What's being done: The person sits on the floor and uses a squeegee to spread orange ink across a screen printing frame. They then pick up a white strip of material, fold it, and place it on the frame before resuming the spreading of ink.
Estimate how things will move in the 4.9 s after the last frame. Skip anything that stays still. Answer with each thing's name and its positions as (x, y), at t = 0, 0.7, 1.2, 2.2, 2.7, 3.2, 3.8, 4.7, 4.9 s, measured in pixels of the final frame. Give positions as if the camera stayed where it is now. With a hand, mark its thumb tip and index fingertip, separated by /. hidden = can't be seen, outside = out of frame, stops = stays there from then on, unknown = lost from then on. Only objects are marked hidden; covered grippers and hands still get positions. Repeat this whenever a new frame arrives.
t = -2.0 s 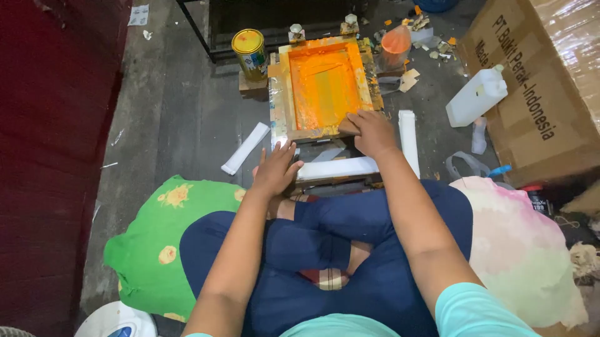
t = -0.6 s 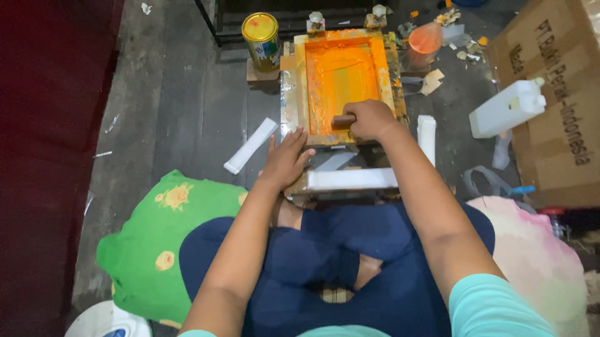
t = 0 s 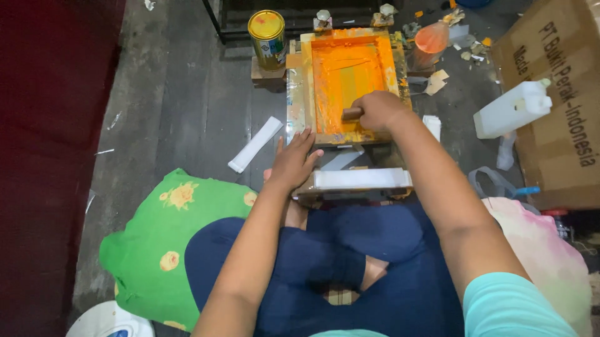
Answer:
wooden squeegee: (356, 113) (351, 100) (354, 131) (345, 96) (351, 131) (353, 90) (351, 115) (351, 96) (348, 89)
left hand: (323, 149)/(314, 134) (324, 138)/(315, 120) (323, 156)/(313, 137) (321, 137)/(313, 118) (321, 153)/(311, 134) (322, 136)/(312, 117) (320, 140)/(311, 120) (319, 134)/(310, 118) (320, 129)/(311, 115)
right hand: (368, 117)/(355, 115) (359, 111)/(347, 93) (359, 139)/(349, 125) (352, 103)/(347, 96) (359, 142)/(351, 123) (362, 92)/(357, 95) (359, 123)/(351, 111) (365, 100)/(357, 104) (358, 96)/(346, 84)

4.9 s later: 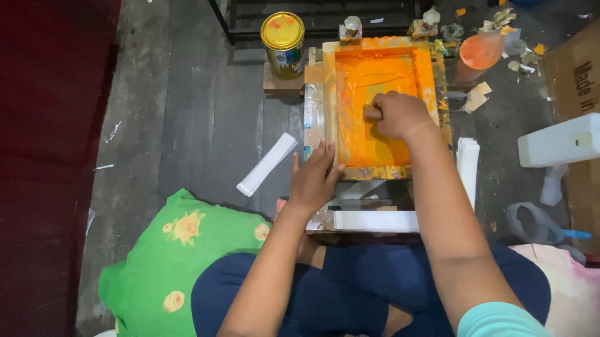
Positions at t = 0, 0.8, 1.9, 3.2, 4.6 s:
wooden squeegee: (377, 113) (382, 169) (383, 168) (383, 159) (379, 158)
orange-inked screen printing frame: (380, 107) (378, 122) (381, 117) (379, 114) (377, 113)
left hand: (345, 165)/(333, 144) (343, 196)/(331, 170) (349, 188)/(338, 162) (347, 182)/(337, 155) (345, 181)/(335, 153)
right hand: (389, 124)/(374, 106) (383, 188)/(380, 155) (392, 182)/(378, 155) (386, 174)/(378, 149) (385, 175)/(374, 150)

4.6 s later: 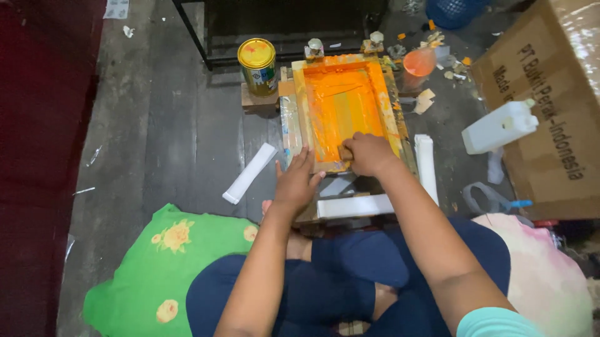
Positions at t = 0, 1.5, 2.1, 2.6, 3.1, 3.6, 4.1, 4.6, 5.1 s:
wooden squeegee: (351, 152) (353, 156) (351, 130) (348, 153) (350, 160) (341, 112) (358, 160) (355, 156) (351, 125)
right hand: (357, 166)/(346, 146) (359, 170)/(346, 149) (358, 133)/(352, 131) (355, 162)/(345, 145) (358, 171)/(348, 152) (349, 117)/(339, 111) (367, 172)/(352, 150) (364, 165)/(349, 151) (360, 128)/(349, 124)

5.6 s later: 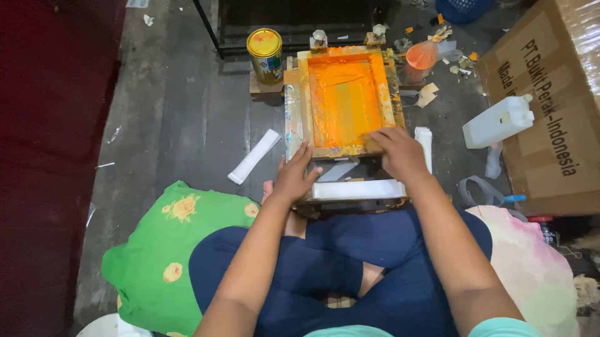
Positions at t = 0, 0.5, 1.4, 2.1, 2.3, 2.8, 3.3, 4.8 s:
wooden squeegee: (377, 142) (385, 137) (390, 127) (394, 112) (396, 112) (391, 119) (383, 133) (390, 135)
orange-inked screen printing frame: (345, 101) (350, 101) (355, 95) (353, 89) (355, 89) (352, 92) (348, 98) (351, 98)
translucent white strip: hidden hidden (348, 154) (341, 147) (339, 145) (353, 169) (337, 161) (367, 166)
left hand: (322, 169)/(311, 146) (314, 161)/(303, 146) (312, 168)/(302, 152) (343, 162)/(348, 146) (336, 166)/(343, 156) (314, 181)/(329, 171) (313, 174)/(313, 163) (325, 171)/(324, 173)
right hand: (388, 152)/(371, 135) (386, 151)/(374, 131) (373, 147)/(378, 124) (372, 134)/(391, 108) (373, 133)/(391, 108) (372, 140)/(383, 118) (371, 154)/(367, 136) (341, 173)/(335, 158)

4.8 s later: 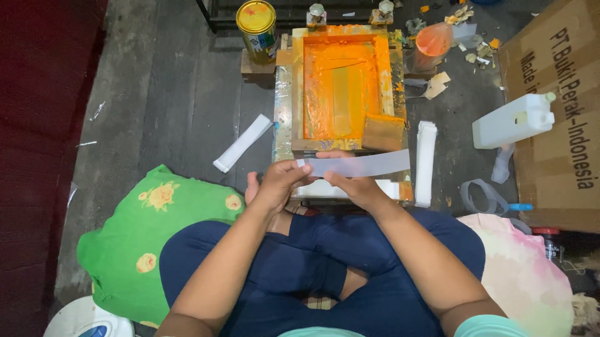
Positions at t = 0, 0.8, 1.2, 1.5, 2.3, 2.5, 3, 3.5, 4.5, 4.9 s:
translucent white strip: (354, 166) (359, 166) (351, 168) (338, 167) (304, 162) (298, 161) (291, 159) (294, 152) (270, 171) (275, 171)
left hand: (310, 167)/(309, 170) (322, 175)/(318, 182) (307, 166)/(307, 169) (291, 162)/(292, 162) (261, 156)/(260, 145) (254, 154)/(250, 144) (247, 151)/(242, 144) (263, 145)/(262, 143) (321, 174)/(332, 169) (319, 168)/(328, 168)
right hand: (323, 173)/(319, 155) (325, 173)/(317, 162) (326, 170)/(320, 157) (327, 170)/(320, 156) (328, 168)/(321, 154) (329, 167)/(320, 153) (336, 162)/(325, 149) (342, 155)/(334, 143) (314, 179)/(326, 184) (325, 178)/(331, 180)

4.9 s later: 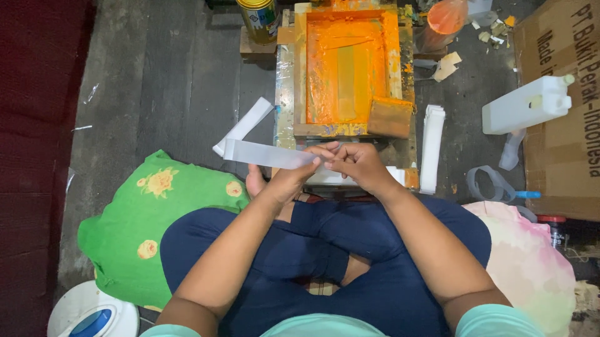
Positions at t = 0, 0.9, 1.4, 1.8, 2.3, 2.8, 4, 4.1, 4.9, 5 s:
translucent white strip: (277, 157) (307, 155) (323, 150) (341, 146) (335, 131) (335, 130) (329, 128) (327, 130) (321, 133) (320, 133)
left hand: (322, 155)/(332, 155) (314, 149)/(323, 146) (315, 147)/(325, 141) (315, 148)/(324, 139) (289, 134)/(291, 131) (282, 134)/(282, 131) (277, 133)/(278, 110) (277, 133)/(280, 110) stops
right hand: (328, 164)/(334, 167) (349, 145)/(356, 149) (366, 133)/(373, 141) (386, 127)/(392, 136) (381, 119)/(382, 122) (378, 128)/(376, 123) (381, 128)/(379, 137) (379, 130)/(378, 137) (374, 132)/(373, 140) (374, 132)/(373, 137)

